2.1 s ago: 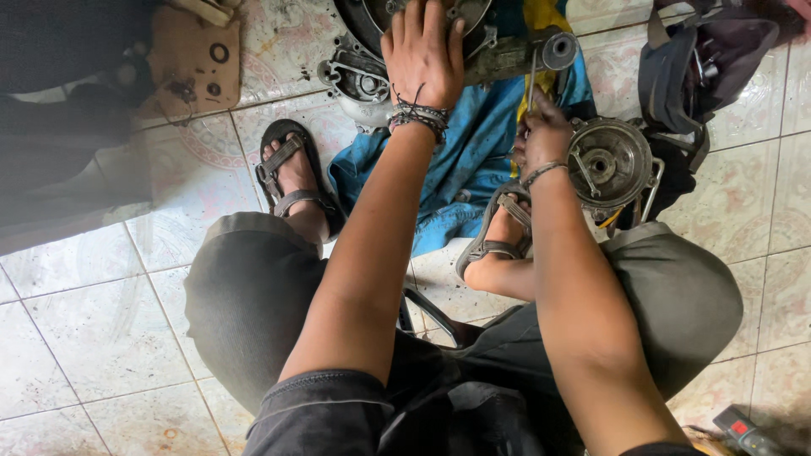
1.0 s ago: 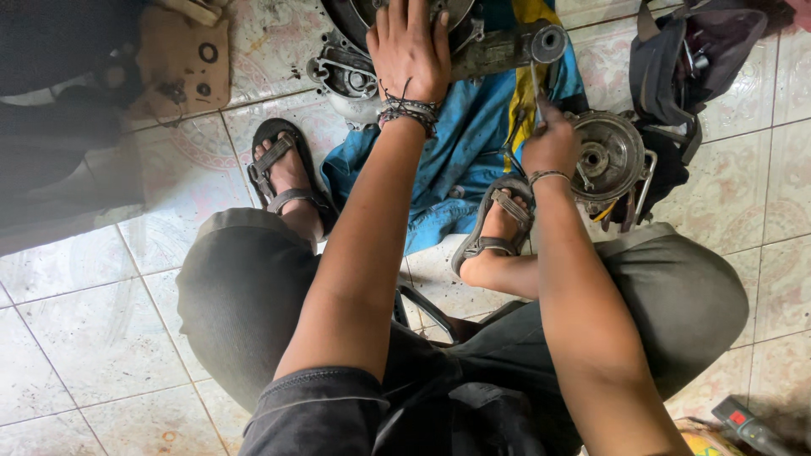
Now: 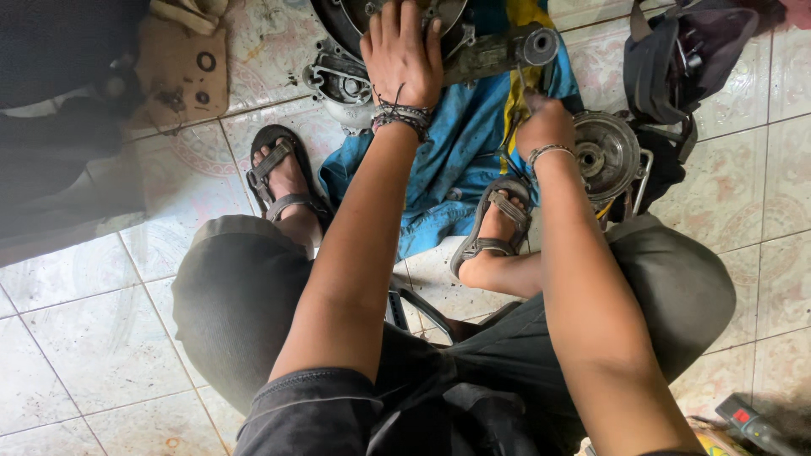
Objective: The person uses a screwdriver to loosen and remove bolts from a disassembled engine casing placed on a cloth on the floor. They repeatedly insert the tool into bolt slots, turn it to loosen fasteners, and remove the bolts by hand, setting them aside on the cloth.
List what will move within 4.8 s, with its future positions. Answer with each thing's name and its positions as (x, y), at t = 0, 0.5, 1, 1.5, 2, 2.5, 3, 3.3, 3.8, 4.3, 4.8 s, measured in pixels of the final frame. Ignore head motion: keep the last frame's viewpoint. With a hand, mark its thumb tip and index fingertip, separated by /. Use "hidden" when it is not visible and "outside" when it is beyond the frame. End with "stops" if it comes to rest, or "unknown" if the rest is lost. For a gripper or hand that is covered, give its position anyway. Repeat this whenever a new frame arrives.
long silver screwdriver-like tool: (527, 104) (533, 102) (536, 103) (532, 102) (529, 102) (507, 105) (502, 88) (503, 90) (505, 90) (506, 86) (502, 83)
right hand: (530, 123)/(524, 92) (546, 126)/(533, 98) (547, 115)/(529, 92) (542, 116)/(526, 90) (538, 121)/(525, 88) (513, 101)/(499, 115) (498, 101)/(509, 77) (498, 113)/(509, 80) (500, 105)/(510, 79) (508, 89)/(505, 77) (499, 71)/(502, 89)

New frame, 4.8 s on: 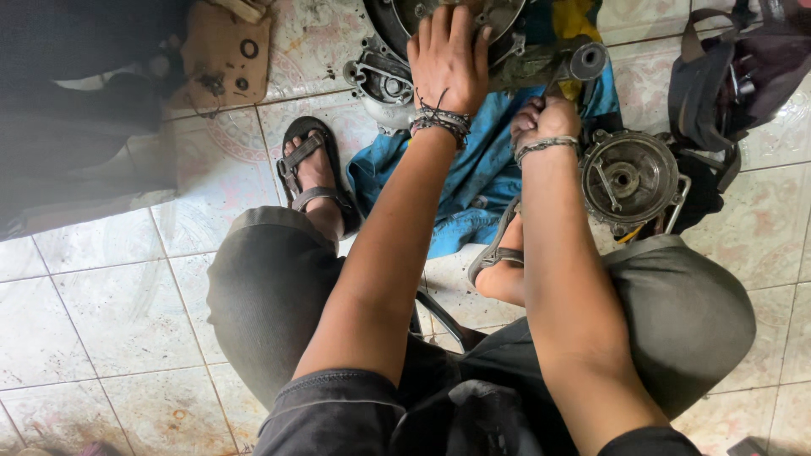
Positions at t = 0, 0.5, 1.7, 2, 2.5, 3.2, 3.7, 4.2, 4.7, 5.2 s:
long silver screwdriver-like tool: (547, 95) (548, 107) (540, 156) (554, 135) (575, 113) (602, 109) (562, 125) (546, 109) (528, 130) (513, 148)
left hand: (487, 30)/(475, 16) (486, 34)/(469, 21) (492, 31)/(475, 19) (493, 28)/(474, 23) (495, 30)/(475, 26) (496, 28)/(479, 21) (492, 30)/(478, 12) (490, 29)/(477, 10) (489, 29)/(482, 15) (492, 27)/outside
right hand: (545, 83)/(547, 101) (546, 132)/(549, 109) (541, 175)/(538, 159) (563, 143)/(553, 134) (574, 118)/(572, 112) (590, 108)/(590, 105) (576, 138)/(552, 132) (555, 116)/(546, 121) (513, 115)/(514, 126) (529, 165)/(511, 145)

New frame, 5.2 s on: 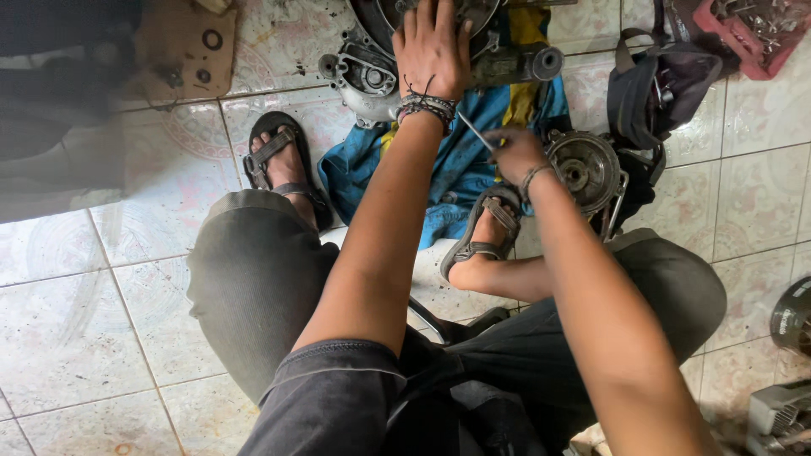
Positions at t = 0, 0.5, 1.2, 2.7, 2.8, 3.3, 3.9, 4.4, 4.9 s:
long silver screwdriver-like tool: (483, 142) (458, 170) (472, 193) (447, 115) (447, 115) (443, 132) (448, 170) stops
right hand: (497, 157)/(481, 139) (461, 174)/(448, 171) (477, 198)/(470, 195) (433, 115)/(423, 103) (422, 132)/(414, 136) (428, 153)/(430, 139) (479, 101)/(479, 97) stops

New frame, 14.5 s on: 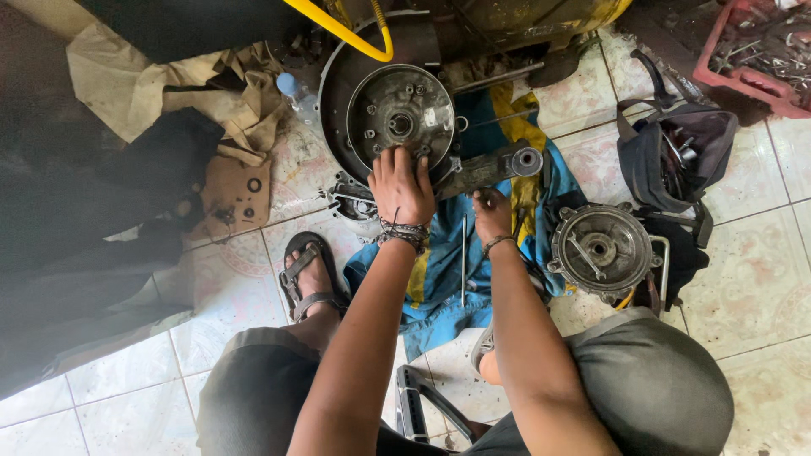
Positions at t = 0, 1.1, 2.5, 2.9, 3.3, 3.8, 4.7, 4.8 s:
right hand: (476, 191)/(476, 197) (476, 192)/(476, 195) (478, 189)/(475, 194) (474, 192)/(474, 195) (476, 192)/(476, 196) (479, 190)/(480, 193) (456, 247)/(469, 256) (459, 261)/(468, 266)

